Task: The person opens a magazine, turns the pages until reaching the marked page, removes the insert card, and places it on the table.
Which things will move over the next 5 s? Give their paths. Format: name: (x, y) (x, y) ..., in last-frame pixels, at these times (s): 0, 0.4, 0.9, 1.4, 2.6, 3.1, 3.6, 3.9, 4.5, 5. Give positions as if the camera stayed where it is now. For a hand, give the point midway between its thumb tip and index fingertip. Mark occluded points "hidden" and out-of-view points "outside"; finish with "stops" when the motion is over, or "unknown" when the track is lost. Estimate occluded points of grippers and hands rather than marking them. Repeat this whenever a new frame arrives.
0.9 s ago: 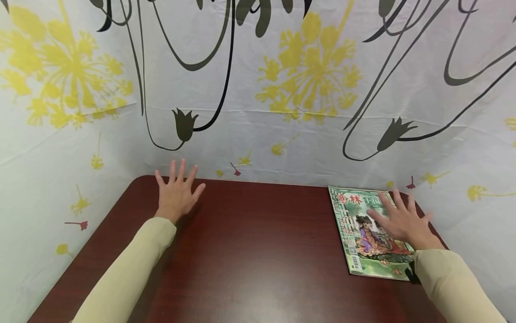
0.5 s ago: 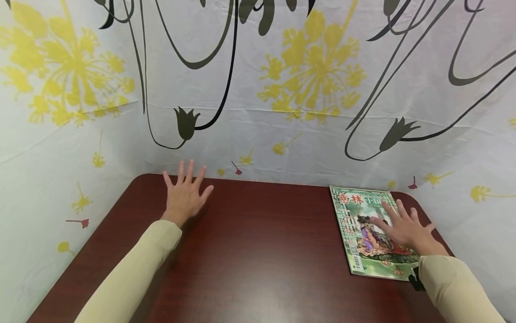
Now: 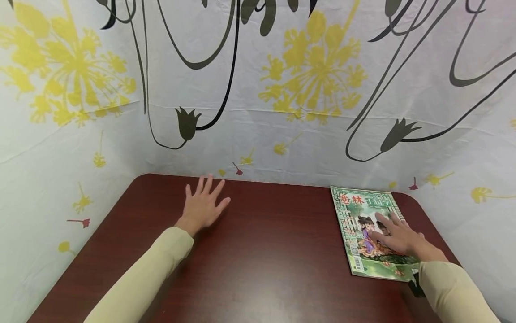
green illustrated magazine: (373, 231) (373, 231) (367, 232) (356, 232) (317, 233) (304, 231) (295, 229) (289, 227) (283, 225) (282, 224)
left hand: (230, 189) (244, 198) (270, 206) (287, 217) unknown
right hand: (379, 223) (378, 225) (372, 226) (363, 229) (324, 229) (313, 227) (305, 226) (301, 227) (295, 224) (299, 229)

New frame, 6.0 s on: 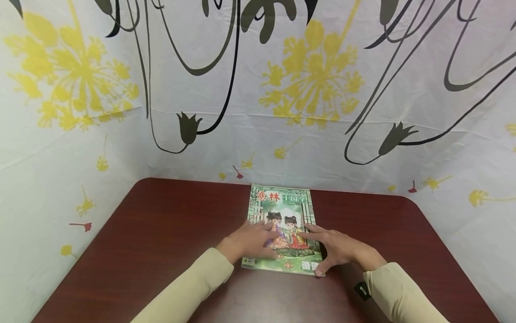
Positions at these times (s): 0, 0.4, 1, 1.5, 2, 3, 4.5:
left hand: (284, 246) (284, 255) (284, 256) (285, 257) (285, 258) (291, 247) (287, 217)
right hand: (311, 252) (313, 253) (314, 254) (313, 252) (312, 250) (317, 241) (312, 252)

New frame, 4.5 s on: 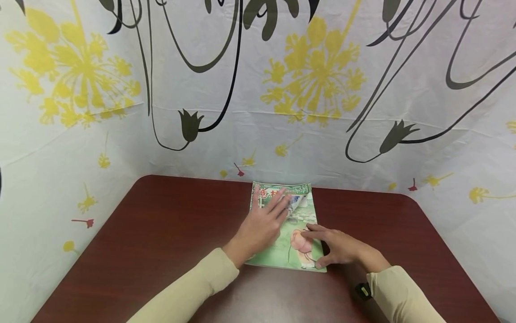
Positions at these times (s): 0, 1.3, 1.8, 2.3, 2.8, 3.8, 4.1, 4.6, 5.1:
green illustrated magazine: (283, 224) (280, 223) (276, 223) (270, 222) (261, 222) (257, 222) stops
left hand: (289, 214) (277, 219) (272, 219) (266, 226) (262, 225) (259, 220) (257, 220) (259, 219) (274, 228)

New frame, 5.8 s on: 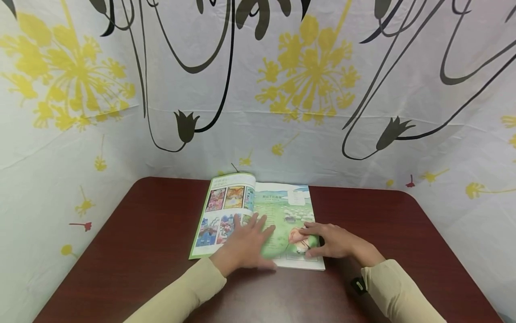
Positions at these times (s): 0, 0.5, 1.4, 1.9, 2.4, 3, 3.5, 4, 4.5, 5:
left hand: (281, 245) (277, 238) (276, 223) (278, 224) (271, 225) (264, 217) (264, 218) (266, 235) (261, 233) (259, 230)
right hand: (307, 243) (308, 240) (315, 236) (310, 245) stops

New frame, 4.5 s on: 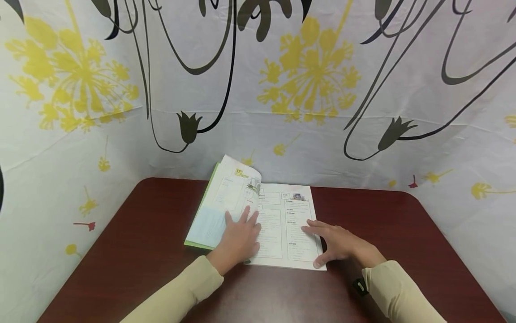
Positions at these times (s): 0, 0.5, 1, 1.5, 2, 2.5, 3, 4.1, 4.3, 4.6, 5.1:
left hand: (262, 233) (261, 230) (259, 229) (268, 229) (282, 235) (283, 235) (286, 242) (282, 235) (282, 233) (282, 227) (278, 216)
right hand: (313, 246) (313, 246) (312, 247) (313, 247) (314, 246) (313, 246) (311, 243) (312, 236) (315, 233) (320, 227) (315, 234)

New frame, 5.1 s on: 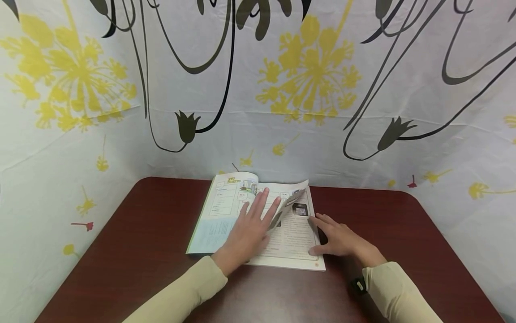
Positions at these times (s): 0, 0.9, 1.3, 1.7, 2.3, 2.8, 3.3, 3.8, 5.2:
left hand: (277, 217) (273, 213) (270, 225) (269, 221) (265, 223) (262, 224) (259, 223) (258, 222) (280, 231)
right hand: (314, 234) (310, 246) unknown

